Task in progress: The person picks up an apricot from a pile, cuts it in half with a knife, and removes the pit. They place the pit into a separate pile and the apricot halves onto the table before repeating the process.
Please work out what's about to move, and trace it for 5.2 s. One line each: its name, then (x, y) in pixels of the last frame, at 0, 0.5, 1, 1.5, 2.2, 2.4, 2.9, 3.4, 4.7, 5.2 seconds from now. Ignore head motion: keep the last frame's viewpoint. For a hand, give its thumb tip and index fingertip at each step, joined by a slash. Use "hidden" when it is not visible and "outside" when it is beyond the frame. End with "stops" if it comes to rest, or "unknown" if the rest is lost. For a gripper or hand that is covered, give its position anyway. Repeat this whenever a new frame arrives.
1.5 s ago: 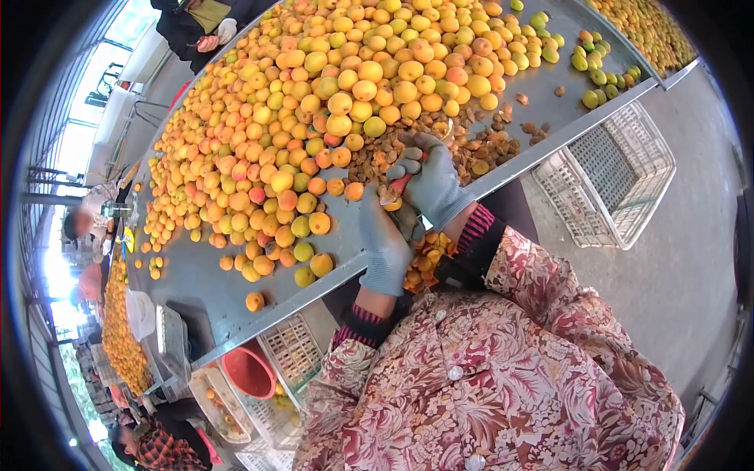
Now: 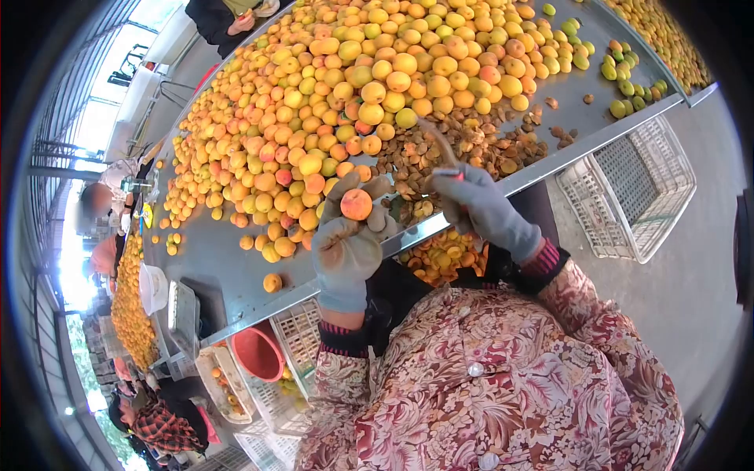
curved knife with red handle: (454, 174) (427, 245) (425, 250) (421, 246) (418, 243) (418, 241) (427, 240) (429, 237) (438, 192) (433, 192)
small reddish-orange apricot: (356, 204) (348, 223) (348, 225) (359, 220) (370, 212) (371, 210) (380, 212) (389, 210) (400, 220) (410, 215)
left hand: (347, 224)/(355, 177) (333, 243)/(342, 195) (355, 246)/(334, 201) (367, 233)/(353, 198) (355, 228)/(378, 191) (353, 222)/(381, 191) (363, 216)/(384, 192) (369, 216)/(397, 201) (389, 220)/(402, 212) (416, 213)/(403, 208)
right hand: (441, 177)/(437, 195) (417, 263)/(418, 256) (415, 271)/(422, 256) (414, 267)/(425, 255) (408, 258)/(433, 250) (409, 256)/(430, 246) (413, 255)/(435, 252) (414, 248)/(433, 245) (416, 200)/(423, 217) (410, 188)/(411, 206)

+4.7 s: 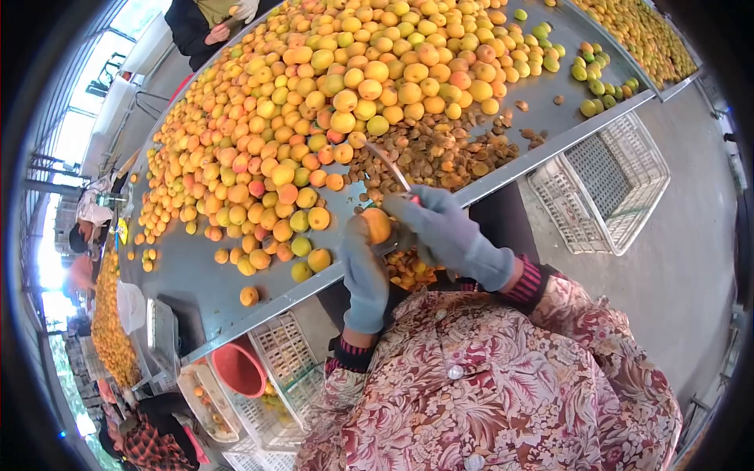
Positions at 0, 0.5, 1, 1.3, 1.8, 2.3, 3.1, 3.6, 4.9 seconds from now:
curved knife with red handle: (411, 195) (406, 197) (394, 200) (419, 170) (428, 172) (408, 210) (417, 203) (434, 182) (432, 117)
small reddish-orange apricot: (375, 225) (384, 220) (373, 209) (368, 214) (366, 219) (379, 221) (391, 215) (361, 217) (375, 215)
left hand: (364, 226)/(376, 217) (390, 218)/(377, 214) (358, 190)/(377, 192) (364, 192)/(385, 208) (354, 210)/(367, 208) (380, 216)/(391, 205) (391, 231)/(379, 197) (361, 229)/(355, 193) (375, 222)/(366, 194)
right hand: (390, 205)/(398, 221) (384, 193)/(385, 212) (375, 197)/(388, 198) (404, 166)/(399, 177) (416, 180)/(409, 191) (386, 241)/(387, 203) (396, 224)/(387, 209) (412, 194)/(401, 187) (400, 111)/(388, 111)

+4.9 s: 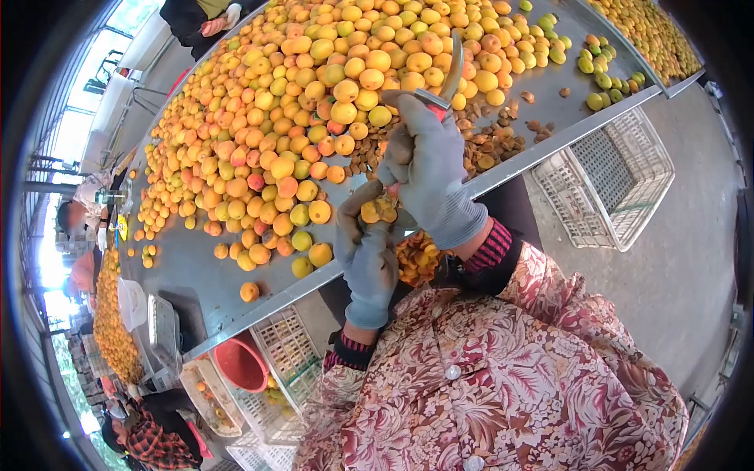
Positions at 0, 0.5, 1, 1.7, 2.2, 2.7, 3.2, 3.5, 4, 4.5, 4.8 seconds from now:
curved knife with red handle: (438, 108) (419, 144) (388, 194) (430, 150) (437, 148) (443, 150) (419, 201) (417, 235) (418, 254) (415, 260) (412, 260)
yellow-orange apricot: (319, 212) (319, 212) (319, 212) (319, 212) (322, 209) (318, 216) (326, 240) (325, 243) (323, 253) (336, 248) (335, 241)
green apricot: (302, 240) (302, 240) (302, 240) (302, 240) (318, 227) (335, 213) (353, 199) stops
left hand: (379, 218)/(368, 189) (382, 211)/(384, 190) (378, 222)/(386, 207) (402, 272)/(416, 251) (339, 229)/(328, 204) (330, 230)/(312, 195) (344, 260)/(318, 211) (333, 256)/(323, 209) (347, 255)/(326, 249) (324, 252)/(341, 213) (315, 247)/(340, 208)
right hand: (405, 101)/(392, 102) (412, 115)/(399, 114) (383, 217)/(385, 208) (420, 168)/(414, 160) (422, 161)/(423, 162) (424, 164)/(424, 164) (398, 216)/(397, 218) (399, 259)/(406, 249) (409, 275)/(415, 250) (414, 280)/(435, 260) (407, 279)/(428, 265)

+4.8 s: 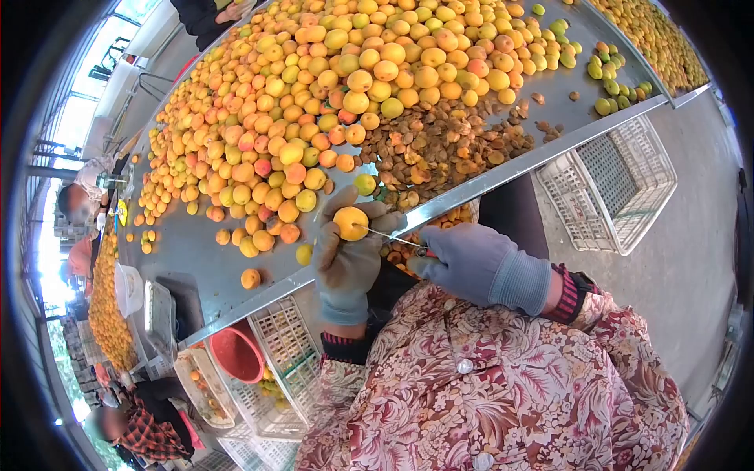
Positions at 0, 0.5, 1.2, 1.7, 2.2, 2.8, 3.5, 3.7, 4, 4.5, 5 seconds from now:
curved knife with red handle: (424, 248) (417, 244) (420, 239) (423, 233) (423, 232) (420, 230) (423, 228) (423, 231) (416, 227) (423, 185) (427, 175)
yellow-orange apricot: (350, 223) (361, 213) (378, 210) (386, 205) (369, 199) (367, 197) (384, 196) (387, 198) (376, 194) (398, 208) (410, 201)
left hand: (327, 229)/(353, 192) (335, 219)/(377, 183) (352, 211)/(394, 192) (364, 207)/(405, 192) (346, 205)/(383, 183) (340, 204)/(376, 182) (371, 199)/(399, 185) (403, 208)/(404, 195) (357, 189)/(400, 186) (370, 207)/(375, 203) (412, 198)/(394, 183)
right hand: (419, 266)/(439, 254) (409, 261)/(431, 251) (410, 252)/(434, 247) (412, 245)/(429, 234) (407, 244)/(428, 245) (408, 243)/(430, 238) (415, 243)/(435, 238) (415, 244)/(434, 234) (413, 242)/(427, 225) (400, 189)/(393, 203) (404, 176)/(402, 198)

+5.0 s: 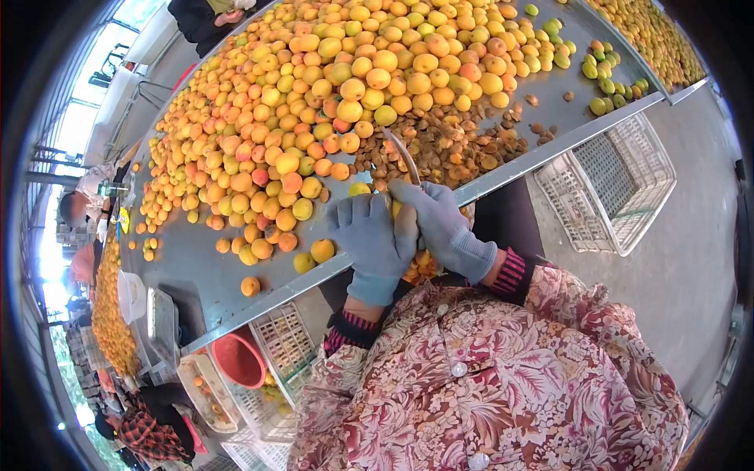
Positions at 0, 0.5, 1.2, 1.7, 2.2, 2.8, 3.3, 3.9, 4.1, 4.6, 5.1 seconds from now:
curved knife with red handle: (417, 184) (415, 159) (427, 182) (466, 146) (489, 127) (469, 130) (448, 143) (527, 160) (544, 178) (577, 227) (562, 220)
yellow-orange apricot: (398, 211) (382, 197) (414, 204) (396, 227) (405, 221) (408, 213) (406, 201) (396, 287) hidden hidden hidden
left hand: (401, 207)/(385, 192) (357, 177)/(382, 172) (416, 230)/(382, 190) (410, 235)/(390, 204) (422, 235)/(402, 196) (422, 222)/(399, 191) (416, 208)/(400, 183) (391, 291)/(402, 278) (385, 280)/(392, 271) (432, 261)/(433, 256) (469, 260)/(467, 246)
right hand: (393, 185)/(392, 207) (388, 167)/(386, 177) (418, 164)/(397, 186) (449, 135)/(417, 144) (478, 99)/(430, 101) (460, 103)/(433, 109) (454, 110)/(437, 114) (518, 147)/(497, 152) (536, 166)/(519, 161) (576, 208)/(561, 206) (563, 210)/(547, 209)

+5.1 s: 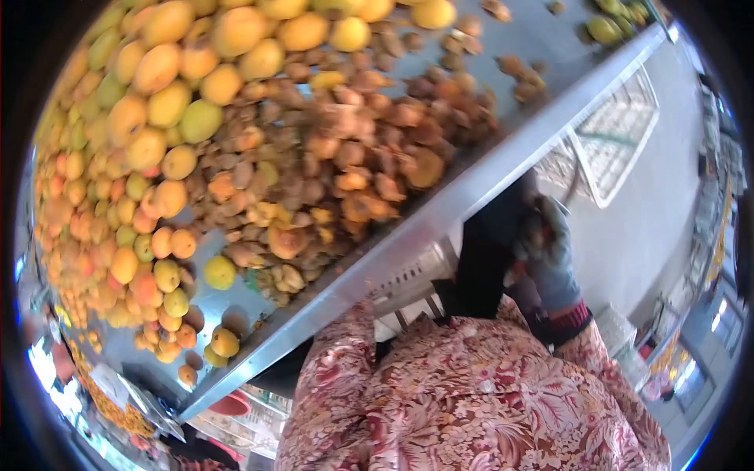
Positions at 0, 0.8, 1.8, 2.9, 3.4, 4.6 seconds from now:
curved knife with red handle: (551, 221) (537, 222) (566, 246) (464, 321) (419, 360) (409, 437)
pale yellow apricot: (216, 354) (216, 354) (216, 354) (195, 399) (219, 465) (271, 464)
left hand: (408, 230)/(400, 211) (263, 328)/(206, 283) (527, 286)/(525, 123) (212, 414)/(176, 389) outside/(188, 452) outside/(206, 454)
right hand: (553, 203)/(527, 199) (549, 190)/(517, 180) (559, 229)/(531, 227) (449, 300)/(402, 303) (379, 372)/(355, 358) (401, 459)/(403, 426)

